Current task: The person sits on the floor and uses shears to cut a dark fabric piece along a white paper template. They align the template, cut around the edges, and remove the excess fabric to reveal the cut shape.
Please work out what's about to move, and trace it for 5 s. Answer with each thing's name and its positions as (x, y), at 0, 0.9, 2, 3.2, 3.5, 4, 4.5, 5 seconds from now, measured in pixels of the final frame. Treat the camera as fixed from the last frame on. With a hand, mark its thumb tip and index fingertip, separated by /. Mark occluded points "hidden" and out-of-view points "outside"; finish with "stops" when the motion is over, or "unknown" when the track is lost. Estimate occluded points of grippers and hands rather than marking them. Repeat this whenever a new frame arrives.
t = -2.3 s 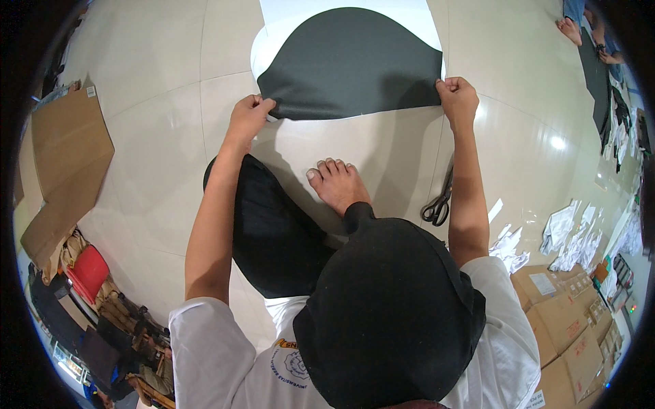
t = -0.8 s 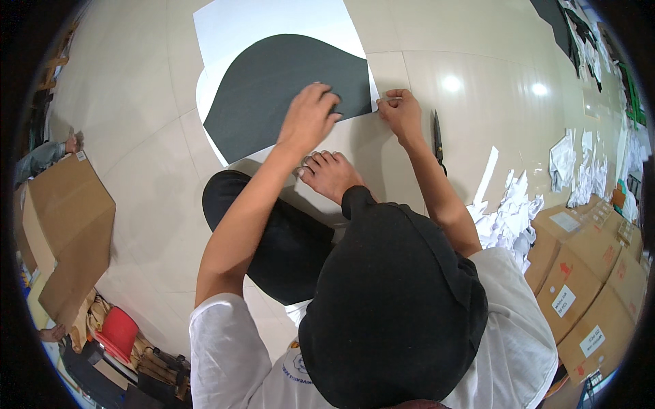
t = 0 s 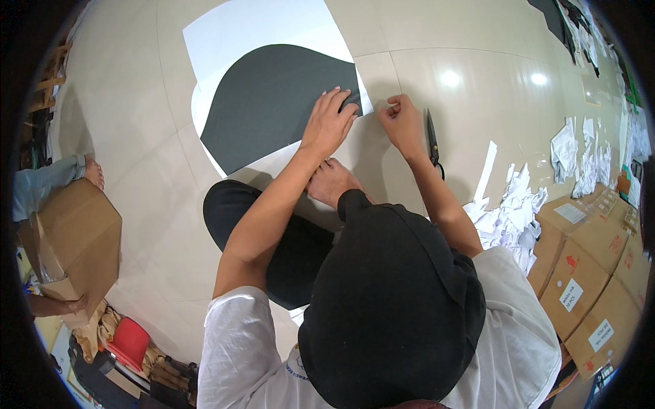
black tailor's shears: (434, 148) (433, 153) (397, 171) (371, 158) (369, 153) stops
left hand: (353, 116)/(354, 107) (354, 104)/(354, 77) (283, 67)/(263, 50) (273, 67)/(250, 50) unknown
right hand: (382, 111)/(392, 102) (430, 179)/(438, 169) (389, 194)/(396, 200) (366, 179)/(371, 190) (364, 171)/(366, 183) stops

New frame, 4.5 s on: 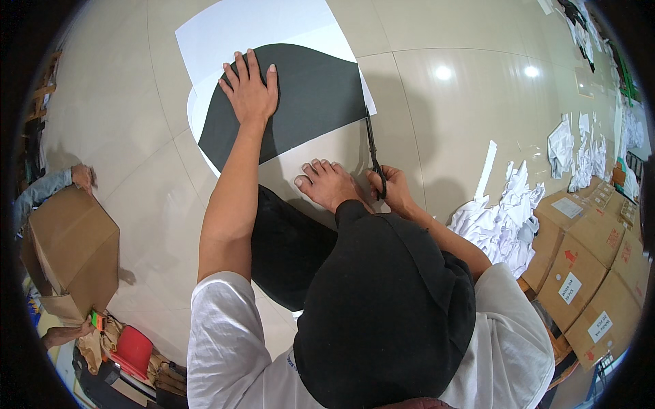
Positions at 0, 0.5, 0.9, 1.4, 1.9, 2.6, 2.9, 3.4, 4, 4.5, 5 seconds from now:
black tailor's shears: (374, 152) (373, 153) (373, 146) (372, 146) (372, 143) (371, 145) (372, 140) (370, 137) (370, 130) (370, 129) (369, 123)
right hand: (368, 172)/(368, 179) (368, 174)/(369, 182) (368, 166)/(370, 175) (367, 166)/(368, 175) (366, 163)/(369, 173) (366, 168)/(368, 175) (366, 161)/(368, 171) (365, 158)/(368, 168) (363, 152)/(367, 162) (364, 151)/(368, 161) (362, 144)/(367, 154)

